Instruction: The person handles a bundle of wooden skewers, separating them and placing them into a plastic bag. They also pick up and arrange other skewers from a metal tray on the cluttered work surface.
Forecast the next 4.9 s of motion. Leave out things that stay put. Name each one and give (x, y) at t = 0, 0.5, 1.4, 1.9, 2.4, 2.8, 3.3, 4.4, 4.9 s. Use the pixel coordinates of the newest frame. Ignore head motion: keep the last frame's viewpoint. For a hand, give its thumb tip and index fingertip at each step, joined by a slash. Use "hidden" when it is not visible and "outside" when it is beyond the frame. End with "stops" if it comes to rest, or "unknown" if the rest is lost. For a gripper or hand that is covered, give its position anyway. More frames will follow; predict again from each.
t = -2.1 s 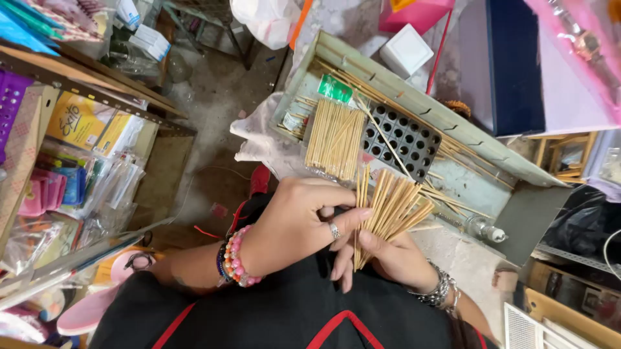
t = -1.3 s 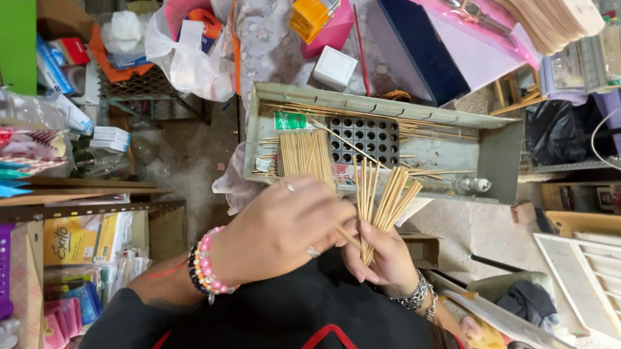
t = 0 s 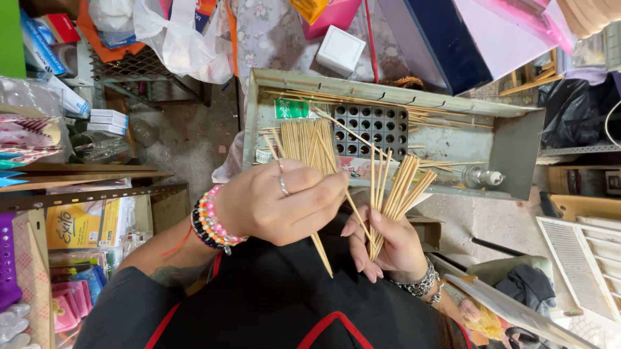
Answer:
bundle of wooden skewers: (393, 199) (403, 195) (387, 203) (380, 198) (416, 183) (463, 186) (410, 185) (380, 206) (381, 208)
small bunch of wooden skewers: (303, 208) (344, 219) (258, 212) (285, 171) (233, 173) (334, 247) (294, 208) (303, 196) (303, 194)
left hand: (335, 202)/(335, 191) (376, 224)/(372, 204) (269, 193)/(292, 208) (321, 180)/(312, 199) (275, 158)/(287, 160) (339, 248)/(335, 261) (320, 208)/(332, 212) (345, 218)/(333, 210) (352, 216)/(330, 217)
right hand: (372, 212)/(345, 233) (383, 213)/(376, 237) (362, 223)/(336, 237) (355, 216)/(320, 229) (369, 202)/(350, 197) (395, 204)/(379, 201) (378, 201)/(366, 226) (356, 227)/(325, 247) (352, 232)/(342, 259)

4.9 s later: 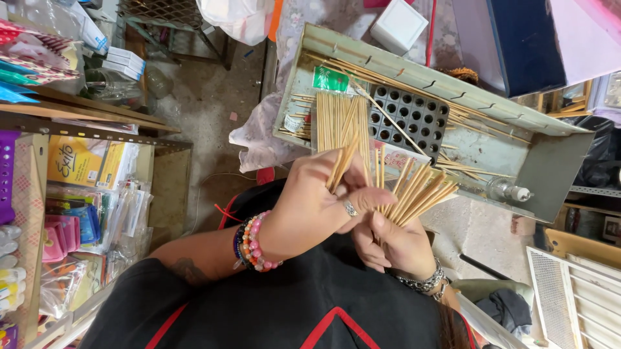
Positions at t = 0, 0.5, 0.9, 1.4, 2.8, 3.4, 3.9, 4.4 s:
bundle of wooden skewers: (412, 199) (417, 178) (413, 185) (393, 192) (411, 184) (396, 182) (388, 176) (375, 174)
small bunch of wooden skewers: (342, 167) (318, 181) (307, 185) (353, 146) (328, 162) (340, 168) (326, 170) (261, 125)
left hand: (391, 198)/(364, 196) (343, 175)/(347, 238) (362, 202)/(355, 205) (386, 182)/(395, 171) (346, 154)/(337, 144) (375, 161)/(371, 150) (351, 161)/(352, 155) (295, 118)/(311, 146)
right hand: (379, 217)/(359, 242) (389, 193)/(364, 220) (391, 205)/(381, 241) (376, 229)/(376, 241) (380, 196)/(337, 198) (358, 194)/(352, 214) (359, 197)/(341, 207) (344, 186)/(323, 207)

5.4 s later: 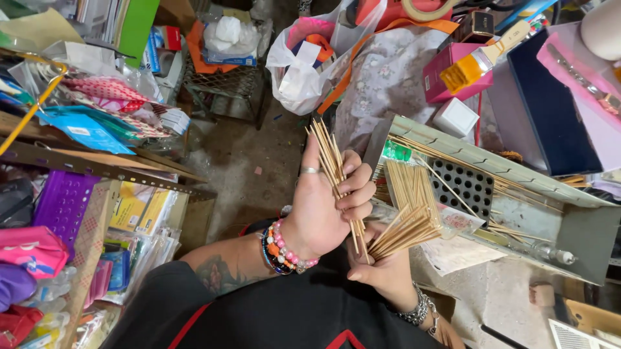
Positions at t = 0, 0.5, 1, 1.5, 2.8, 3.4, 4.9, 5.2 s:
bundle of wooden skewers: (403, 233) (402, 238) (397, 251) (428, 235) (504, 230) (499, 223) (448, 235) (465, 221)
small bunch of wooden skewers: (337, 179) (365, 185) (377, 190) (439, 216) (464, 211) (446, 201) (419, 212) (394, 200)
left hand: (317, 133)/(344, 174) (362, 167)/(368, 202) (373, 170)/(375, 206) (469, 263)/(445, 217) (507, 223)/(483, 215) (490, 217)/(474, 207) (457, 232)/(442, 224) (431, 214)/(417, 208)
right hand: (348, 273)/(363, 259) (346, 268)/(350, 234) (335, 283)/(342, 250) (389, 247)/(400, 266) (468, 245)/(458, 251) (475, 239)/(451, 241) (436, 260)/(435, 278) (442, 244)/(408, 246)

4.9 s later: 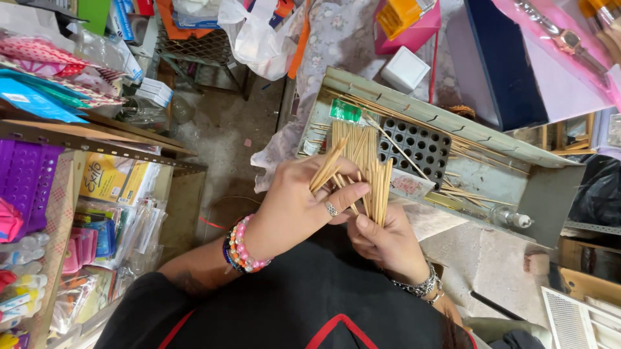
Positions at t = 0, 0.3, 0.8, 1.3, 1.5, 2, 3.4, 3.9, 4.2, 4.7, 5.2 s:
bundle of wooden skewers: (378, 194) (394, 179) (418, 172) (461, 191) (454, 185) (416, 162) (501, 178) (343, 282) (334, 266) (493, 248) (448, 205)
small bunch of wooden skewers: (328, 167) (299, 154) (239, 135) (298, 157) (289, 147) (353, 208) (352, 227) (337, 225) (358, 218) hidden hidden
left hand: (363, 187)/(355, 180) (334, 168)/(327, 163) (297, 141)/(296, 143) (343, 193)/(336, 188) (338, 168)/(331, 173) (364, 232)/(361, 254) (349, 246)/(333, 271) (350, 227)/(336, 257) (357, 244)/(321, 258) (343, 202)/(346, 188) (338, 196)/(340, 197)
right hand: (361, 220)/(366, 238) (367, 204)/(338, 206) (378, 193)/(368, 166) (393, 218)/(387, 206) (377, 222)/(382, 184) (376, 199)/(363, 208) (462, 190)/(445, 198) (354, 231)/(340, 228) (355, 231)/(347, 215) (440, 225)/(432, 213) (399, 202)/(389, 199)

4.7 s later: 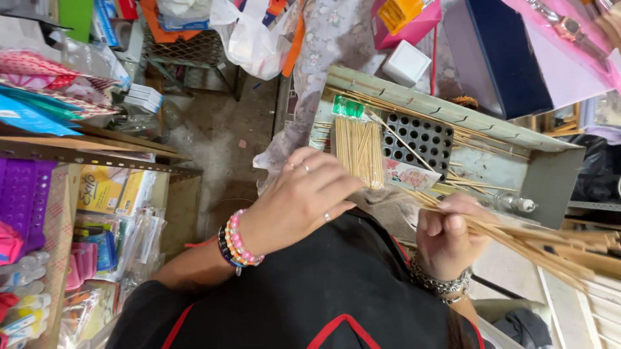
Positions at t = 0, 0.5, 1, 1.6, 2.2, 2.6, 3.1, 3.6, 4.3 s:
bundle of wooden skewers: (505, 238) (457, 198) (456, 221) (438, 255) (403, 261) (406, 270) (398, 268) (404, 269) (387, 266)
left hand: (353, 202)/(357, 189) (348, 197)/(350, 198) (358, 196)/(364, 196) (373, 228)/(358, 184) (366, 200)/(344, 193) (358, 187)/(360, 183) (355, 184)/(351, 184) (360, 184)/(361, 181) (368, 185)/(385, 188)
right hand: (451, 218)/(441, 206) (407, 198)/(397, 196) (403, 209)/(396, 203) (392, 221)/(389, 215) (376, 219)/(383, 210) (375, 225)/(378, 216) (374, 230)/(380, 217) (372, 232)/(375, 221) (376, 242)/(372, 227)

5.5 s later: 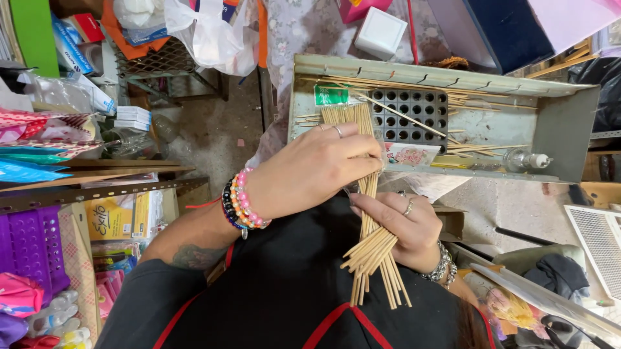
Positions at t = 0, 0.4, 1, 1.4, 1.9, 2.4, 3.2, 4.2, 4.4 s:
bundle of wooden skewers: (376, 244) (382, 220) (384, 197) (401, 192) (424, 190) (430, 180) (414, 164) (406, 166) (409, 166)
left hand: (370, 179)/(363, 174) (366, 176)/(367, 178) (389, 293)/(404, 287) (407, 275)/(408, 250) (399, 236)/(380, 207) (365, 185)/(363, 164) (353, 178)/(356, 161) (355, 168)/(357, 169) (353, 168)/(357, 169)
right hand: (353, 219)/(352, 200) (356, 195)/(359, 184) (359, 188)/(369, 177) (355, 193)/(378, 168) (359, 205)/(383, 171) (367, 204)/(388, 166) (362, 182)/(387, 149) (368, 174)/(392, 144) (367, 178)/(391, 145)

